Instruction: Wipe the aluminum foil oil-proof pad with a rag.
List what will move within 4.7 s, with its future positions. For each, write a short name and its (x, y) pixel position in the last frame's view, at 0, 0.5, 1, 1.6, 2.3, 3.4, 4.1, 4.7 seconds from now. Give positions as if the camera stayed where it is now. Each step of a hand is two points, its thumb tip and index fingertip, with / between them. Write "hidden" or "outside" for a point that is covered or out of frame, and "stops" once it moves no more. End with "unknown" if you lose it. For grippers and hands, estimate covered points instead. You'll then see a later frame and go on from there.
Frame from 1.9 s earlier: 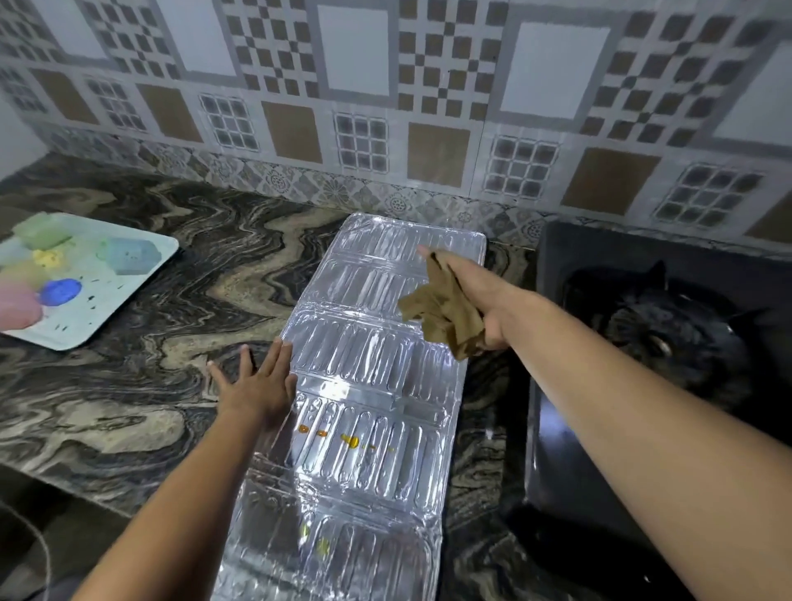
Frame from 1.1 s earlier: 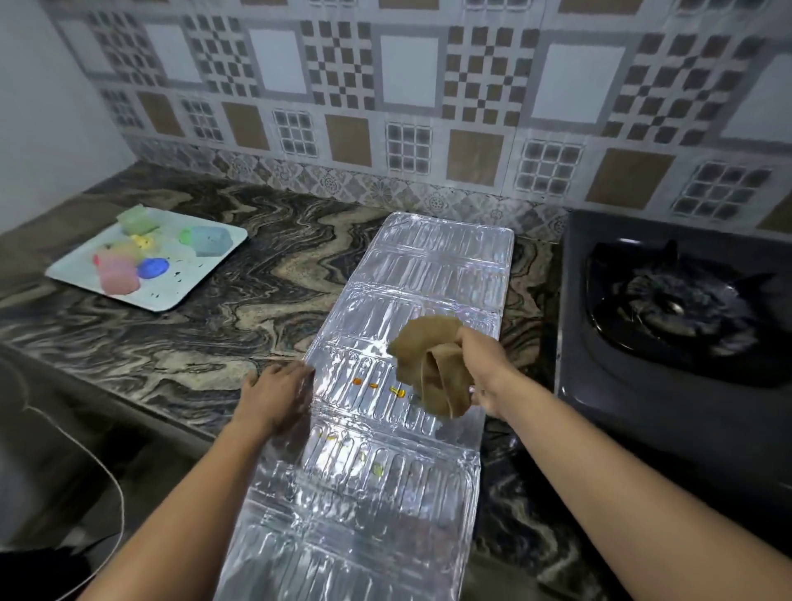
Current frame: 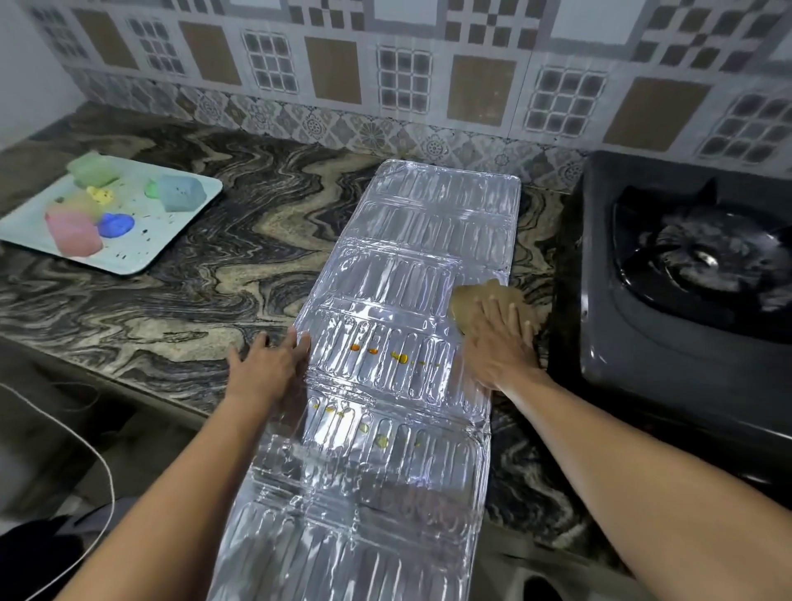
brown rag: (485, 309) (477, 309) (463, 312) (374, 321) (319, 313) (425, 339) (476, 353) (469, 364)
left hand: (298, 369)/(308, 329) (300, 370)/(310, 327) (295, 371)/(309, 326) (296, 373)/(309, 326) (294, 378)/(308, 328) (298, 391)/(305, 324) (292, 386)/(308, 324) (300, 373)/(307, 326)
right hand: (468, 330)/(479, 296) (463, 338)/(468, 299) (482, 325)/(481, 304) (369, 289)/(366, 300) (317, 334)/(313, 301) (420, 363)/(426, 326) (481, 393)/(469, 343) (454, 323)/(463, 316)

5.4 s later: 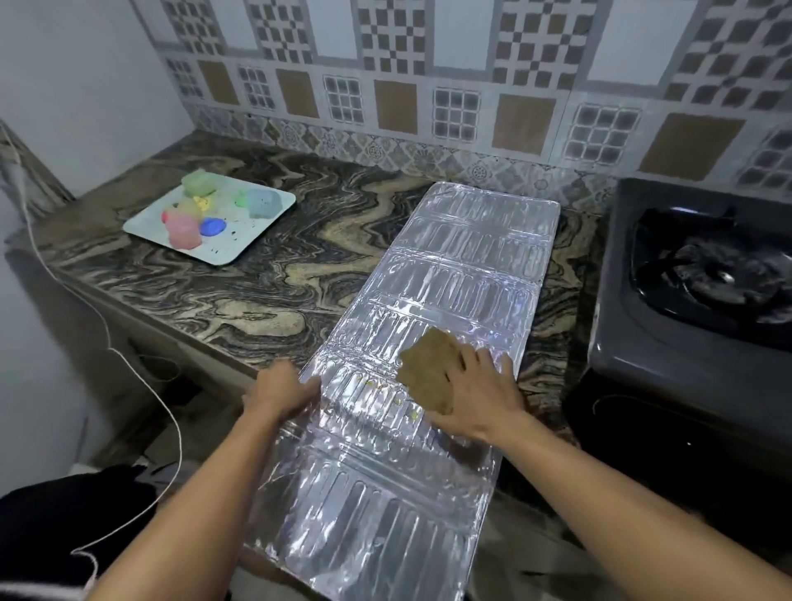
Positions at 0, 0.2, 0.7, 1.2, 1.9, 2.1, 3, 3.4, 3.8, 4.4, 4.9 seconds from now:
brown rag: (431, 368) (432, 371) (437, 370) (437, 377) (348, 363) (344, 368) (376, 365) (433, 382) (477, 399) (443, 358) (440, 398)
left hand: (321, 378)/(293, 387) (323, 374)/(299, 376) (329, 375)/(302, 367) (325, 372)/(305, 363) (316, 366)/(309, 366) stops
right hand: (426, 415)/(451, 356) (434, 378)/(465, 350) (457, 359)/(456, 353) (448, 355)/(458, 361) (371, 380)/(377, 378) (365, 373)/(385, 358) (355, 383)/(362, 346) (415, 407)/(421, 368) (462, 423)/(466, 382) (459, 370)/(440, 354) (458, 425)/(435, 403)

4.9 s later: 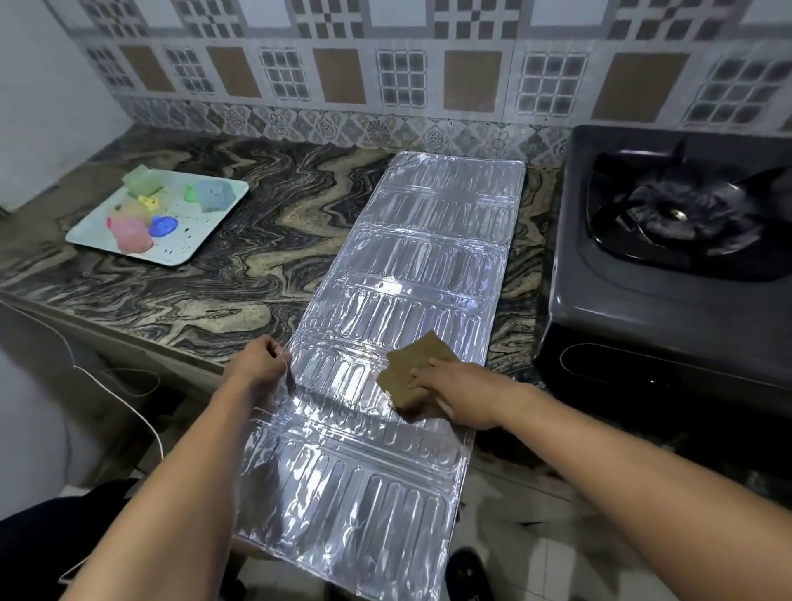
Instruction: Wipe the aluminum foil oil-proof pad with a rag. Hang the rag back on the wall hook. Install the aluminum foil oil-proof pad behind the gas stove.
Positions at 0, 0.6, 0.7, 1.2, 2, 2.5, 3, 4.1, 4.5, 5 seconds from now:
brown rag: (415, 371) (474, 336) (485, 281) (769, 145) outside outside outside outside outside outside
left hand: (289, 353)/(279, 359) (322, 317)/(309, 310) (381, 275)/(374, 275) outside outside outside outside outside outside (559, 103)/(541, 111)
right hand: (435, 394)/(410, 376) (486, 299)/(489, 307) (509, 259)/(500, 262) outside/(773, 123) outside outside outside outside outside (652, 78)/(640, 80)

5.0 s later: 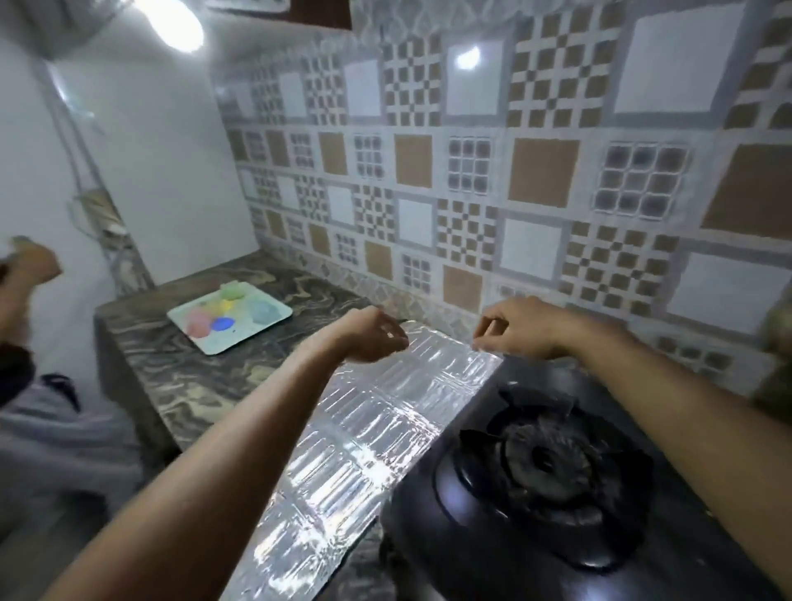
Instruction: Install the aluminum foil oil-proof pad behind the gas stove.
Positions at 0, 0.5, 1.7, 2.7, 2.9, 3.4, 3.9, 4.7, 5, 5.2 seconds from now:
folding aluminum foil oil-proof pad: (359, 446) (359, 446) (316, 419) (514, 247) (577, 243) (598, 306) (597, 335) (601, 338) stops
left hand: (408, 344)/(408, 343) (278, 415)/(273, 405) (252, 388)/(230, 386) (428, 177)/(417, 191) (488, 174)/(475, 188) (530, 230)/(516, 237) (503, 281)/(494, 285) (520, 271)/(516, 282) stops
right hand: (471, 348)/(476, 345) (327, 387)/(320, 391) (321, 321)/(315, 326) (591, 175)/(579, 172) (673, 181)/(660, 178) (678, 250)/(669, 252) (654, 290)/(656, 299) (552, 264)/(555, 256) (540, 259)/(537, 259) (542, 257)/(538, 264)

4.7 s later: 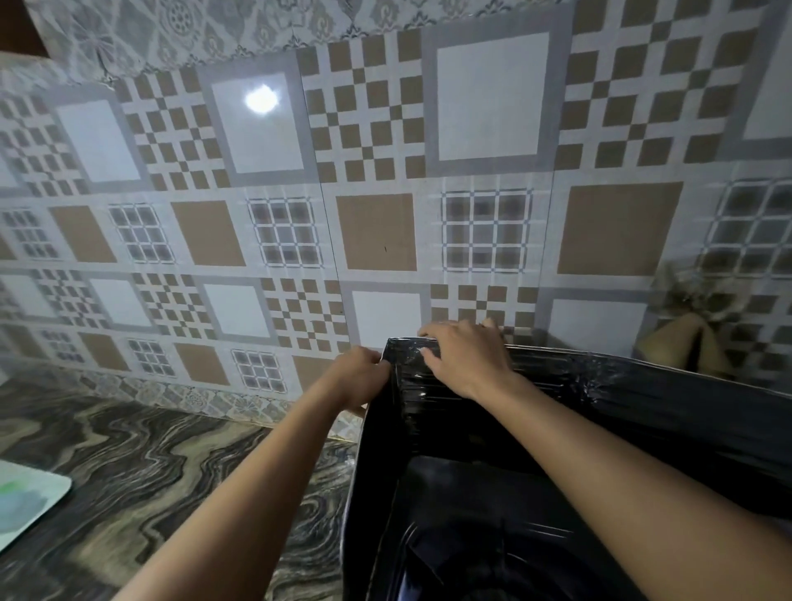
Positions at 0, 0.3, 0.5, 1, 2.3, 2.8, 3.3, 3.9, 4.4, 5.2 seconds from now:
folding aluminum foil oil-proof pad: (495, 409) (498, 410) (495, 409) (498, 409) (495, 410) (479, 407) (482, 410) (503, 410) (506, 413) (519, 413)
left hand: (386, 364)/(387, 384) (384, 360)/(394, 378) (384, 356)/(392, 377) (385, 357)/(388, 379) (387, 354)/(390, 376) (379, 344)/(372, 346) (541, 330)/(533, 317) (568, 359)/(578, 358) stops
right hand: (421, 344)/(421, 330) (406, 339)/(402, 337) (407, 335)/(404, 342) (406, 336)/(402, 343) (412, 342)/(400, 338) (497, 322)/(478, 313) (634, 361)/(615, 348) (631, 352)/(612, 359) (766, 397)/(754, 391) outside

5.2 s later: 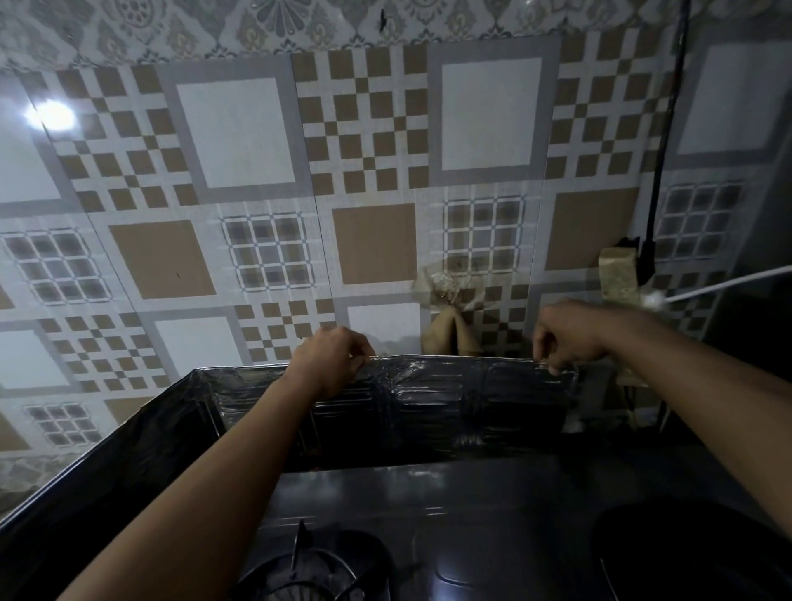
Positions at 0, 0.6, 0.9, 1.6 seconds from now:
right hand: (550, 372)/(538, 367) (562, 361)/(555, 359) (534, 362)/(526, 355) (531, 352)/(527, 358)

